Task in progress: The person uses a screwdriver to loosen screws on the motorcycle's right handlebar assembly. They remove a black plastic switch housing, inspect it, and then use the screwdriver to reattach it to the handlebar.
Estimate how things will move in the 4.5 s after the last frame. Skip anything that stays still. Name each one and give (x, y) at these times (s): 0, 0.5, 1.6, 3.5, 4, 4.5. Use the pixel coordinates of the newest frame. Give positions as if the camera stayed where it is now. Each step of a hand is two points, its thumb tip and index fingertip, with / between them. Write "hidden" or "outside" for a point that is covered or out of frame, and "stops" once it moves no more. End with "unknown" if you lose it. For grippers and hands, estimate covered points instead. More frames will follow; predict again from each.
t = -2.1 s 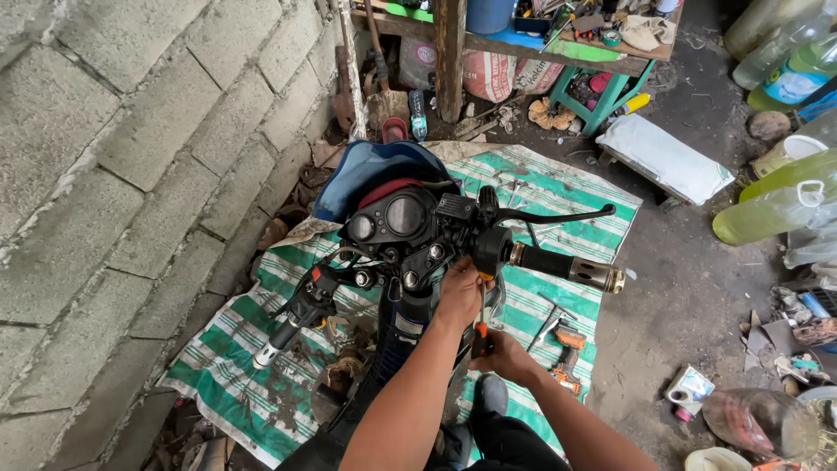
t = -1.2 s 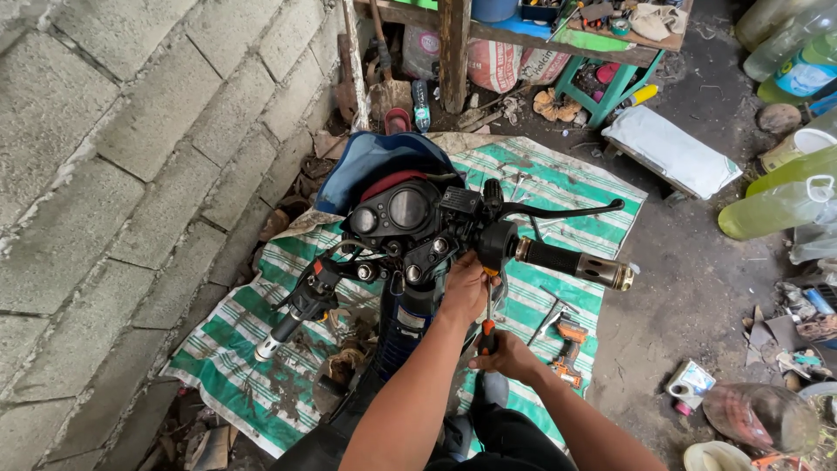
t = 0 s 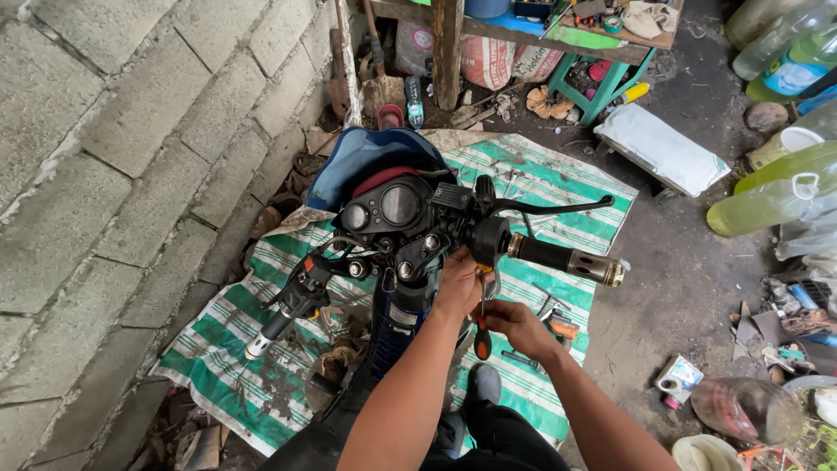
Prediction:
orange and black screwdriver: (483, 322) (478, 319) (484, 316) (502, 292) (493, 307) (472, 316)
left hand: (481, 245)/(490, 240) (481, 245)/(488, 250) (478, 250)/(479, 257) (468, 259)/(473, 248) (472, 260)/(472, 253) (471, 249)/(454, 273)
right hand: (482, 318)/(472, 307) (471, 310)/(473, 305) (464, 335)/(480, 323) (500, 320)/(499, 309) (487, 339)/(490, 327) (456, 354)/(461, 339)

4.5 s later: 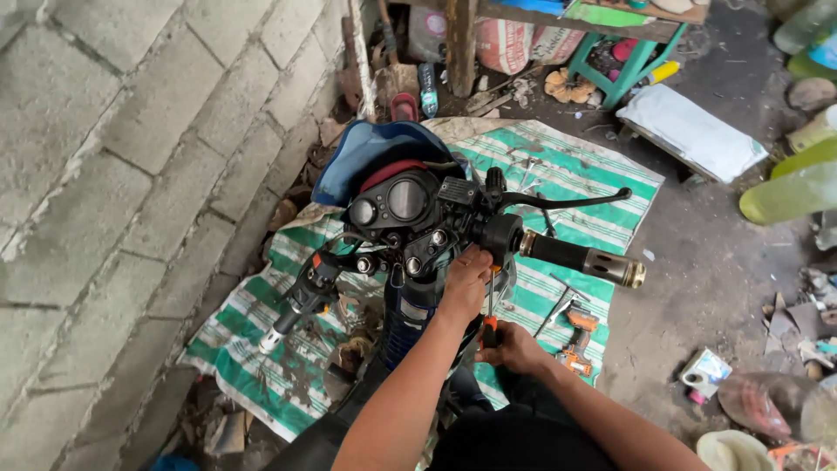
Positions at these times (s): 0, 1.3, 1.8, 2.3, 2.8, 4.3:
left hand: (489, 250)/(472, 275) (498, 255)/(481, 273) (495, 258)/(480, 273) (499, 258)/(487, 274) (498, 261)/(490, 266) (501, 266)/(498, 267)
right hand: (473, 357)/(478, 341) (482, 344)/(496, 331) (484, 344)/(492, 328) (489, 343)/(489, 333) (486, 348)/(491, 335) (474, 363)/(480, 341)

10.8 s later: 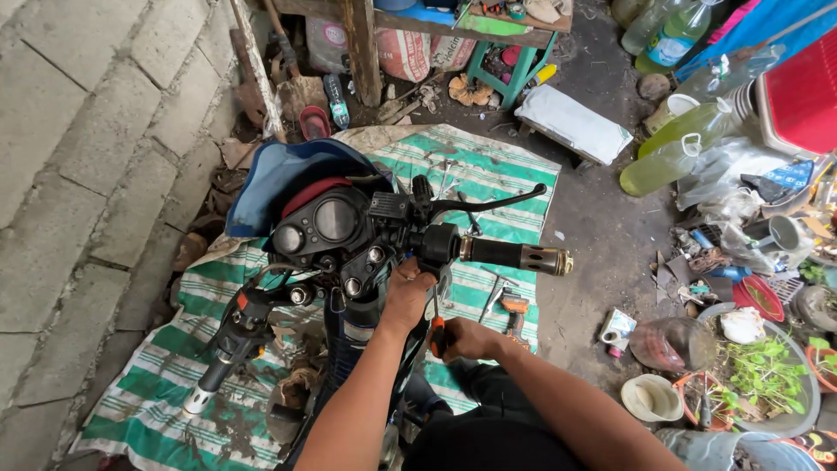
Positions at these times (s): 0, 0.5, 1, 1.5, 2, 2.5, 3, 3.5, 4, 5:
orange and black screwdriver: (437, 319) (435, 320) (437, 319) (439, 320) (443, 318) (443, 320) (443, 312) (450, 310) (462, 307) (483, 335)
left hand: (446, 271)/(404, 270) (444, 274)/(406, 277) (441, 273)/(411, 278) (441, 273)/(409, 280) (438, 273)/(440, 260) (439, 273)/(440, 249) (445, 273)/(414, 280) (414, 275)/(432, 270) (427, 272)/(436, 266) (435, 260)/(442, 267)
right hand: (435, 364)/(434, 351) (428, 359)/(431, 345) (428, 364)/(429, 345) (427, 363)/(432, 340) (435, 361)/(436, 344) (434, 362)/(433, 347) (435, 346)/(440, 335) (441, 337)/(448, 329) (463, 330)/(466, 326) (491, 353)/(486, 348)

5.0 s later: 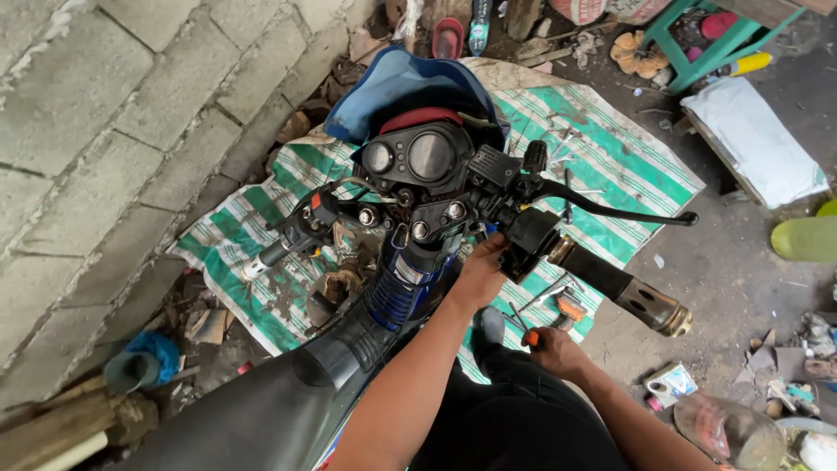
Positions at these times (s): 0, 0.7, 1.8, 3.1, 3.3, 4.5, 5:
orange and black screwdriver: (528, 334) (557, 335) (545, 407) (445, 390) (405, 407) outside outside
black plastic switch housing: (528, 243) (526, 247) (542, 234) (494, 268) stops
small metal screws: hidden hidden hidden (336, 404) (328, 438) (218, 460) (223, 470)
left hand: (517, 247)/(523, 258) (509, 251)/(519, 242) (529, 243)/(540, 240) (322, 406)/(336, 389) (295, 424)/(311, 408) (223, 467)/(209, 467) outside
right hand: (529, 356)/(526, 347) (564, 355)/(556, 346) (548, 429)/(544, 426) (461, 409)/(449, 399) (427, 421)/(416, 414) outside/(227, 451) outside/(216, 452)

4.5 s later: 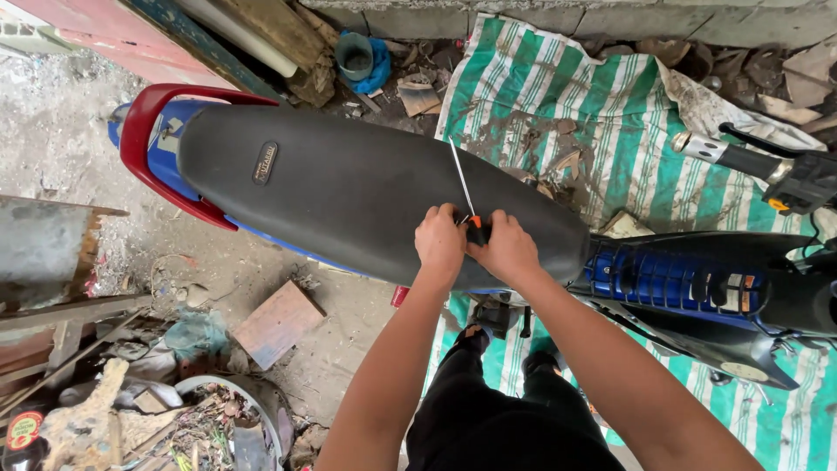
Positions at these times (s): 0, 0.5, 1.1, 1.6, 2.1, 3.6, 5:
left hand: (463, 229)/(453, 216) (457, 246)/(457, 220) (574, 286)/(579, 259) (793, 454)/(831, 398) outside outside outside
right hand: (468, 248)/(491, 228) (466, 253)/(490, 221) (595, 244)/(581, 259) outside/(801, 434) outside outside outside

